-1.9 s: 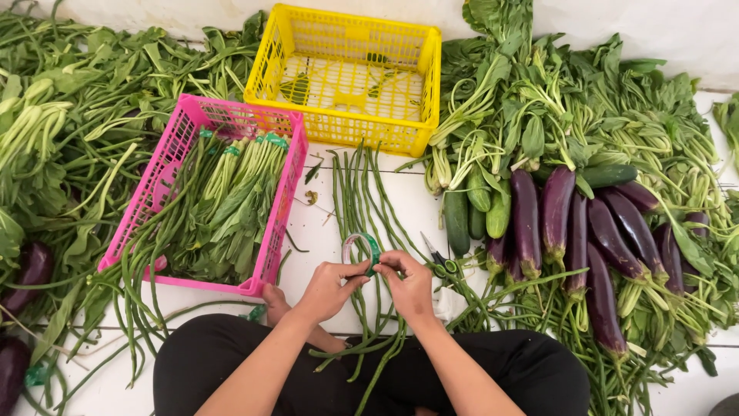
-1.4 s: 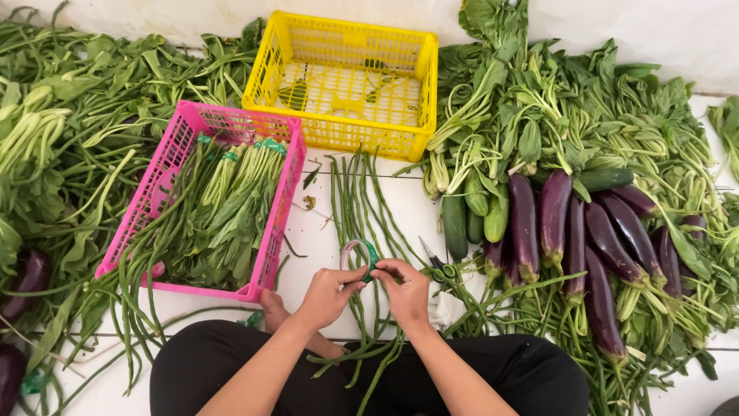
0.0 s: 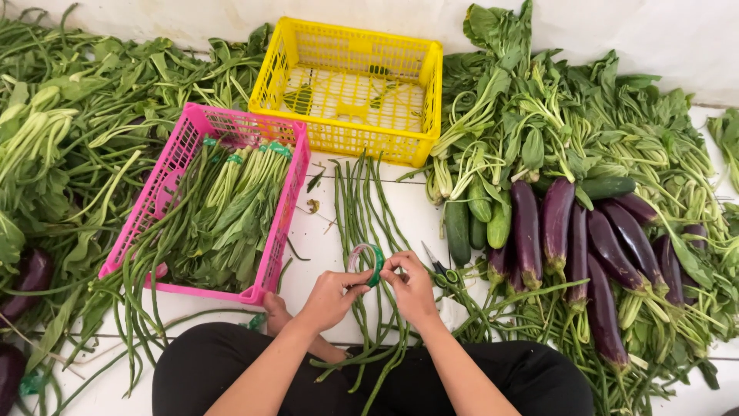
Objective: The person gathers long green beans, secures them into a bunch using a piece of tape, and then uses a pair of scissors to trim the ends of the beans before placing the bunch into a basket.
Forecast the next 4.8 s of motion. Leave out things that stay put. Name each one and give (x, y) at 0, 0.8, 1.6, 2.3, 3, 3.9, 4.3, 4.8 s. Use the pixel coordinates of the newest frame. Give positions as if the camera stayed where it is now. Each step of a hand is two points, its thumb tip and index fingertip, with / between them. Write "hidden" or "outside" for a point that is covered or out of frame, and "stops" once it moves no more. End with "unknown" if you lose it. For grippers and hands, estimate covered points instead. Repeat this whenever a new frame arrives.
green tape roll: (366, 263) (358, 283) (362, 282) (359, 289) (355, 316) (360, 292) (360, 294) (366, 289)
left hand: (368, 286)/(377, 270) (369, 284)/(373, 280) (373, 284)/(373, 274) (367, 284)/(359, 279) (373, 300)/(372, 304) (374, 288)/(359, 294) (355, 271)/(348, 289) (374, 285)/(383, 272)
right hand: (382, 269)/(385, 272) (375, 278)/(376, 271) (384, 275)/(383, 279) (380, 279)/(382, 284) (378, 284)/(380, 290) (387, 275)/(388, 282) stops

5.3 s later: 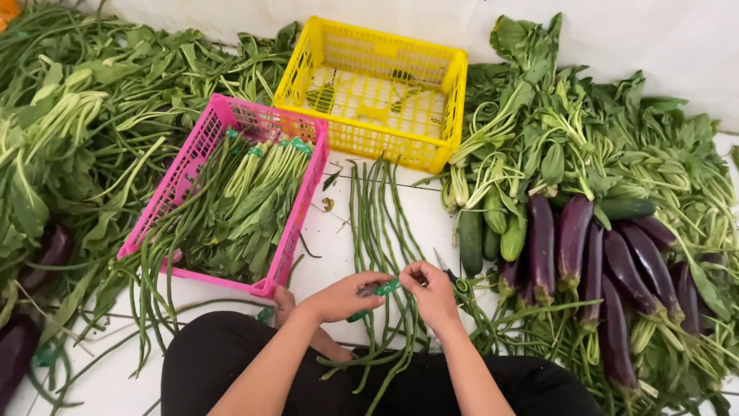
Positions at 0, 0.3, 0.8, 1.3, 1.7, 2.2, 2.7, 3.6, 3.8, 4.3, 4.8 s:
green tape roll: (366, 302) (364, 300) (366, 302) (358, 289) (364, 286) (367, 290) (365, 296) stops
black and green scissors: (455, 280) (455, 280) (454, 277) (453, 275) (461, 273) (427, 260) (426, 259) (433, 256) (440, 256) (402, 294) (402, 306)
left hand: (389, 301)/(395, 280) (388, 300)/(396, 277) (386, 298)/(394, 274) (374, 267)/(384, 257) (388, 288)/(387, 252) (389, 294)/(391, 259) (390, 299)/(394, 267) (390, 302)/(395, 275) (389, 303)/(395, 273) (389, 311)/(390, 267) (389, 304)/(389, 261)
right hand: (399, 277)/(400, 278) (397, 276)/(400, 277) (427, 262)/(427, 253) (461, 285)/(461, 281) (465, 285)/(466, 274) (407, 269)/(419, 255) (400, 268)/(413, 255) (406, 265)/(420, 255) (415, 258)/(424, 249) (385, 293)/(388, 285) (391, 314)/(386, 303)

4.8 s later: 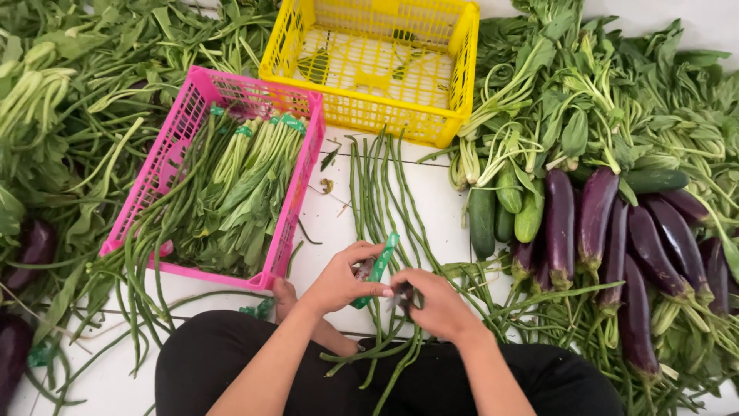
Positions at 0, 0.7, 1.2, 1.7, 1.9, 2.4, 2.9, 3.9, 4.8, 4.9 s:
black and green scissors: (404, 296) (434, 249) (441, 250) (439, 248) (443, 268) (431, 320) (417, 315) (412, 314) (469, 267) (474, 264)
piece of green tape: hidden hidden hidden hidden hidden hidden hidden (393, 268) (387, 247) (387, 249)
left hand: (391, 293)/(390, 247) (396, 305)/(397, 262) (396, 300)/(399, 256) (396, 302)/(403, 265) (392, 303)/(396, 264) (396, 299)/(405, 263) (394, 304)/(402, 263) (397, 305)/(398, 281) (385, 279)/(391, 240) (383, 282)/(391, 242)
right hand: (394, 303)/(388, 291) (402, 259)/(415, 244) (405, 258)/(423, 246) (410, 250)/(423, 238) (419, 270)/(427, 254) (418, 336)/(427, 316) (406, 339)/(418, 315) (400, 339)/(420, 315) (464, 283)/(474, 271) (477, 274)/(477, 274)

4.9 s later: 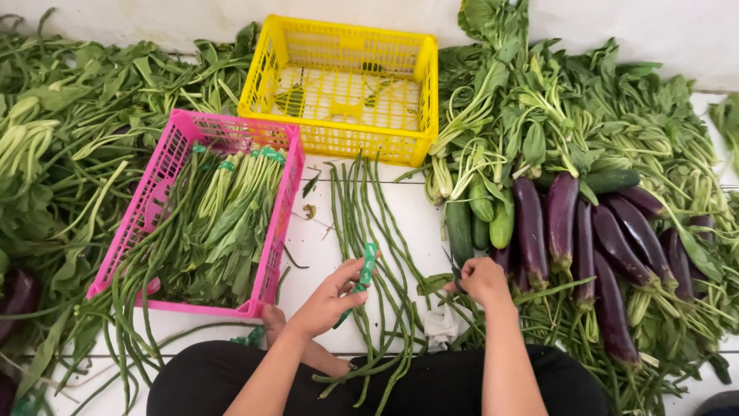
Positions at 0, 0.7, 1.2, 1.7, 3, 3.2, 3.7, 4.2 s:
green tape roll: (345, 305) (357, 314) (334, 306) (315, 300) (332, 301) stops
black and green scissors: (456, 273) hidden hidden hidden (465, 289) stops
piece of green tape: (368, 265) (385, 283) (426, 246) (433, 173) (402, 252) (379, 281) (430, 190) (401, 180)
bunch of long green beans: (369, 240) (369, 240) (369, 240) (369, 240) (359, 283) (364, 302) (366, 301) (352, 282)
left hand: (367, 297)/(372, 258) (382, 308)/(389, 276) (359, 299)/(370, 274) (354, 290)/(349, 269) (310, 240)/(350, 225) (306, 245)/(341, 229) (328, 239)/(352, 227) (321, 228)/(351, 217)
right hand: (460, 283)/(460, 282) (398, 264)/(391, 270) (442, 236)/(440, 242) (420, 199)/(442, 173) (397, 294)/(404, 258) (385, 308)/(390, 273) (418, 223)/(439, 190) (392, 208)/(405, 178)

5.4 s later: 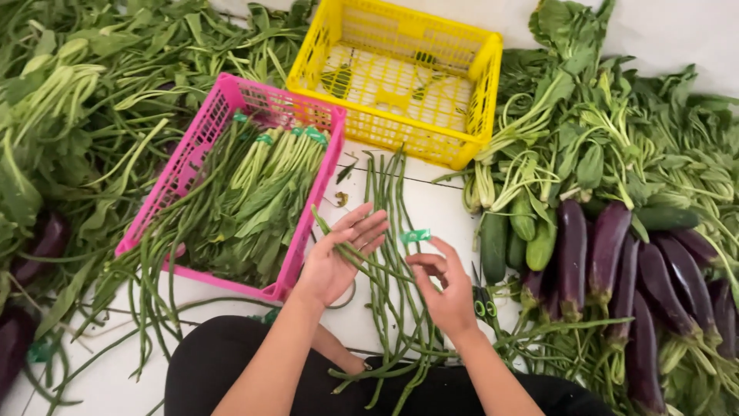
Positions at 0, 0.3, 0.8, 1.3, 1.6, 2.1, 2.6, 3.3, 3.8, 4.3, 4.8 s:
piece of green tape: (416, 236) (452, 210) (421, 189) (445, 202) (437, 210) (396, 269) (398, 269) (401, 264) (443, 245) (429, 182) (440, 193)
bunch of long green beans: (379, 268) (391, 273) (393, 274) (385, 274) (383, 279) (383, 281) (382, 281) (382, 279) stops
left hand: (349, 233)/(371, 206) (369, 244)/(391, 222) (374, 231)/(393, 224) (361, 224)/(385, 216) (356, 227)/(378, 217) (361, 249)/(377, 225) (351, 236)/(376, 231) (352, 236)/(365, 257) (348, 236)/(374, 228) (364, 237)/(380, 229) (359, 233)/(380, 225)
right hand: (415, 269)/(430, 237) (447, 242)/(467, 213) (418, 218)/(431, 185) (441, 227)/(456, 200) (422, 247)/(441, 215) (402, 282)/(398, 272) (404, 284)/(400, 272) (400, 287)/(409, 260) (452, 240)/(451, 243) (408, 210)/(435, 180) (419, 216)/(445, 190)

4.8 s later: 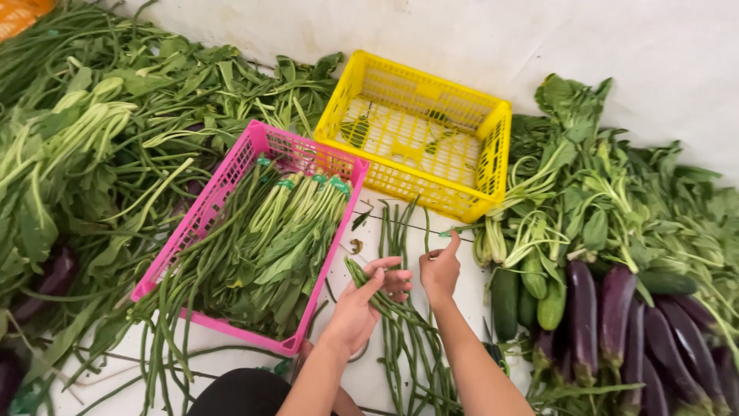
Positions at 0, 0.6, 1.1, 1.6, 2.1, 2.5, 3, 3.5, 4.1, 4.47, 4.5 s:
piece of green tape: (448, 233) (430, 273) (450, 287) (501, 319) (477, 292) (429, 251) (413, 236) (454, 243) (429, 275) (472, 276) (475, 275)
bunch of long green beans: (398, 312) (397, 324) (397, 321) (397, 323) (393, 323) (384, 322) (376, 313) (382, 322) (388, 318) (391, 328) (393, 329)
left hand: (380, 268)/(399, 262) (383, 286)/(398, 265) (371, 280)/(386, 288) (366, 278)/(379, 289) (367, 284)/(375, 279) (367, 285)/(381, 265) (366, 276)/(381, 260) (368, 283)/(380, 263) (362, 278)/(375, 283) (357, 272)/(370, 276) (358, 272)/(371, 275)
right hand: (428, 255)/(453, 231) (418, 317)/(440, 276) (443, 343)/(462, 288) (504, 375)/(505, 308) (464, 329)/(477, 290) (408, 284)/(433, 249) (408, 248)/(417, 233) (426, 288)/(448, 249) (421, 330)/(433, 285) (468, 335)/(477, 276) (473, 336)/(482, 277)

